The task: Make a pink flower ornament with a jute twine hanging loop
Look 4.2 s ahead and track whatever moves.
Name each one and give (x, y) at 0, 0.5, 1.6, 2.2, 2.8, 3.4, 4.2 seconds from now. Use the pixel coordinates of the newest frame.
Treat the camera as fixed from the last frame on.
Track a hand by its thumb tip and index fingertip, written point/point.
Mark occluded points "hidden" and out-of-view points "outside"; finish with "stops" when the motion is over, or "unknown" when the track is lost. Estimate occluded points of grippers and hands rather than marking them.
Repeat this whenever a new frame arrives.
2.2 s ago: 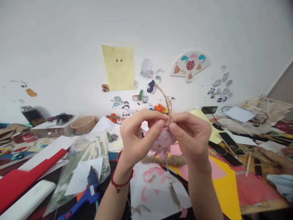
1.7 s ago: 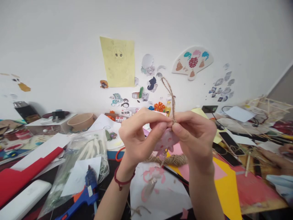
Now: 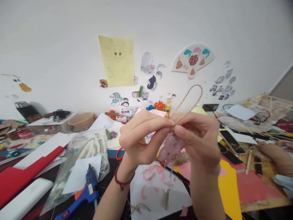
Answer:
pink flower ornament with jute loop and tassel: (171, 149) (168, 138) (156, 137) (155, 139) stops
left hand: (170, 129)/(179, 125) (167, 122)/(166, 119) (159, 116)/(157, 120) (159, 117)/(157, 121) (160, 118)/(158, 121) stops
right hand: (172, 127)/(174, 131) (169, 126)/(168, 131) (159, 126)/(158, 133) stops

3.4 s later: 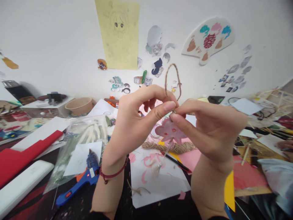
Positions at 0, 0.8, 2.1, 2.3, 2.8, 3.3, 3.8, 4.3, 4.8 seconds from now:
pink flower ornament with jute loop and tassel: (170, 131) (171, 131) (172, 134) (172, 135) (170, 135) (160, 133) (154, 124) (152, 125) (150, 126)
left hand: (184, 103)/(176, 108) (186, 103)/(176, 108) (184, 108)/(177, 113) (185, 108)/(179, 114) (180, 105)/(174, 112) (167, 94)/(168, 100) (160, 89)/(173, 78) (152, 88)/(170, 73) (155, 86)/(165, 85)
right hand: (174, 116)/(176, 122) (174, 115)/(176, 122) (174, 118)/(176, 124) (174, 118)/(175, 126) (171, 118)/(173, 124) (164, 120)/(164, 122) (160, 109)/(153, 110) (147, 111)/(148, 109) (140, 118)/(136, 117)

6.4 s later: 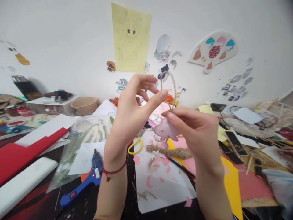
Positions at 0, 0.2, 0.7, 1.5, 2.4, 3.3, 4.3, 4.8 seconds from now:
pink flower ornament with jute loop and tassel: (166, 129) (169, 130) (174, 128) (174, 129) (168, 130) (162, 123) (163, 126) (159, 130)
left hand: (169, 91)/(160, 85) (180, 104)/(169, 84) (181, 108)/(174, 91) (186, 106)/(174, 94) (178, 102)/(174, 112) (173, 96)/(168, 91) (172, 106)/(167, 108) (167, 91)/(167, 102)
right hand: (168, 115)/(165, 117) (172, 117)/(168, 116) (177, 116)/(171, 117) (175, 118)/(172, 121) (167, 117)/(166, 117) (164, 111)/(163, 110) (161, 115)/(161, 116) (157, 118)/(156, 119)

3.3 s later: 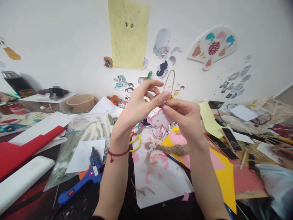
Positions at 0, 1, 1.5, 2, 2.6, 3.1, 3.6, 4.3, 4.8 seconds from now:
pink flower ornament with jute loop and tassel: (161, 120) (162, 123) (157, 127) (159, 128) (155, 125) (155, 125) (152, 112) (199, 93) (189, 83)
left hand: (172, 93)/(167, 87) (171, 102)/(166, 105) (167, 87)/(167, 98) (165, 83)/(161, 97) (157, 74)/(156, 93) (162, 79)/(159, 93) (171, 58)/(168, 71) unknown
right hand: (163, 108)/(162, 107) (160, 112)/(160, 113) (156, 115)/(155, 116) (158, 119)/(155, 119) (158, 112)/(159, 110) (157, 113)/(159, 113) (161, 120)/(156, 111) (180, 96)/(186, 77) (175, 74)/(171, 96)

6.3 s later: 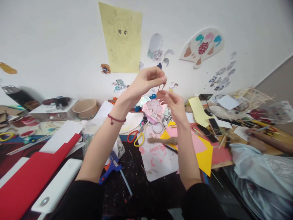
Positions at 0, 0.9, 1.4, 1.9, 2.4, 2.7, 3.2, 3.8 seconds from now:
pink flower ornament with jute loop and tassel: (154, 106) (154, 104) (145, 104) (146, 103) (148, 110) (139, 111) (141, 112) (141, 118)
left hand: (169, 80)/(165, 81) (162, 107)/(160, 97) (148, 96)/(148, 102) (151, 100)/(144, 94) (155, 106)/(148, 97) (152, 105)/(146, 101) (139, 105)/(144, 105) (144, 111)/(144, 112)
right hand: (165, 93)/(160, 91) (158, 71)/(160, 73) (155, 69)/(157, 73) (150, 64)/(154, 69) (147, 66)/(153, 72) (146, 68)/(153, 76) (153, 71)/(160, 76) (161, 98)/(144, 85)

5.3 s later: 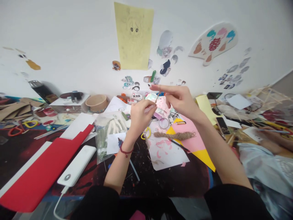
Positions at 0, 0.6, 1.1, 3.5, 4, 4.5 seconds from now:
pink flower ornament with jute loop and tassel: (151, 111) (153, 111) (162, 108) (151, 108) (149, 100) (148, 105)
left hand: (156, 106)/(156, 107) (155, 106)/(156, 108) (162, 111)/(154, 98) (147, 107)/(148, 101) (153, 107)/(149, 109) (152, 111)/(149, 111)
right hand: (167, 98)/(151, 88) (172, 94)/(171, 98) (179, 75)/(172, 82) unknown

